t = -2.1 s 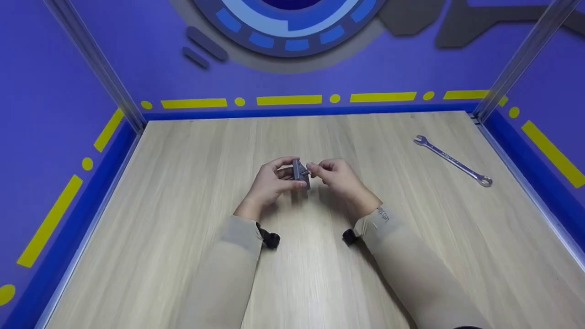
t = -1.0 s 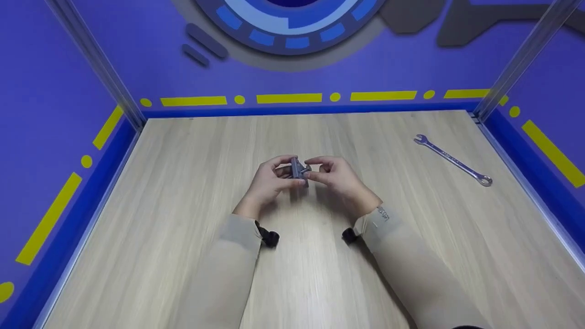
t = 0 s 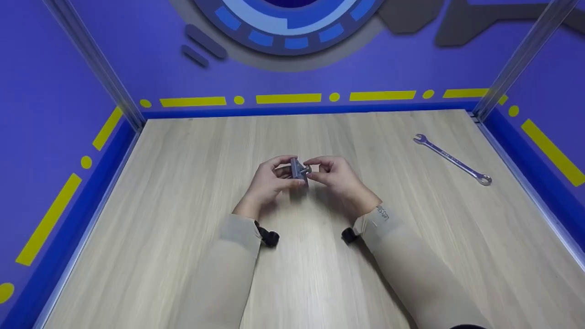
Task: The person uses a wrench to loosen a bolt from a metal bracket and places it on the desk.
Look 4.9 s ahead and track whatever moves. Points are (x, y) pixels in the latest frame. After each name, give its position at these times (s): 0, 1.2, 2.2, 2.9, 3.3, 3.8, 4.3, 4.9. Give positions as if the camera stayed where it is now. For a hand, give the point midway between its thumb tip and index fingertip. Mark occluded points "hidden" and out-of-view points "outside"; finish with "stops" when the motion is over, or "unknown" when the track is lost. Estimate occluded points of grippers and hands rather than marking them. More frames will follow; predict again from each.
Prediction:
gray metal bracket: (298, 171) (297, 171) (299, 162) (302, 149) stops
silver hex bolt: (303, 171) (303, 171) (304, 162) (307, 149) stops
left hand: (303, 173) (303, 173) (306, 163) (307, 150) (309, 148) (309, 147) (309, 145) (304, 148)
right hand: (310, 173) (309, 173) (312, 164) (316, 150) (313, 151) (316, 145) stops

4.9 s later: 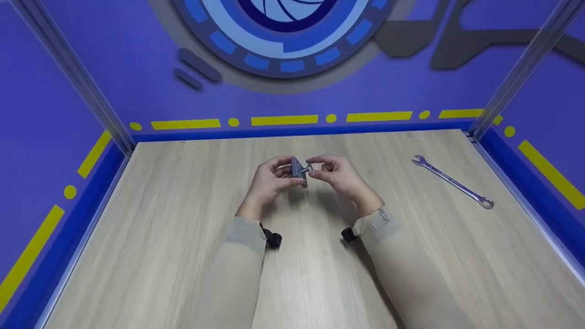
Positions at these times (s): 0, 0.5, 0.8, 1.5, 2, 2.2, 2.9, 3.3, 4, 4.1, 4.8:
right hand: (311, 170) (312, 178) (308, 180) (310, 179) (306, 180) (306, 180) (309, 182) (307, 181) (314, 176) (313, 177) (311, 171)

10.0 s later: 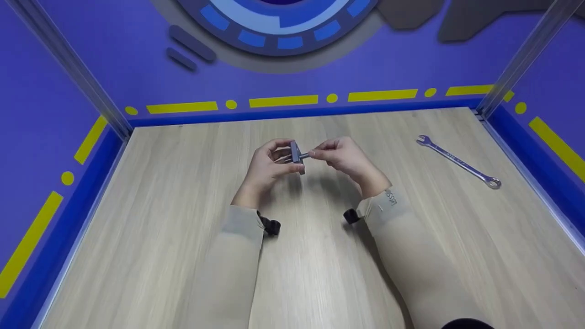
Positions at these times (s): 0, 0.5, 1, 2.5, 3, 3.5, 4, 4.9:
gray metal bracket: (296, 155) (297, 154) (293, 167) (297, 168) (297, 168) (299, 169) (296, 171) (295, 176)
silver hex bolt: (304, 155) (305, 153) (299, 167) (307, 167) (305, 168) (306, 170) (307, 170) (306, 176)
left hand: (302, 157) (302, 156) (299, 170) (302, 173) (302, 173) (304, 175) (301, 176) (302, 179)
right hand: (313, 158) (313, 151) (312, 170) (316, 171) (317, 166) (319, 172) (316, 173) (316, 180)

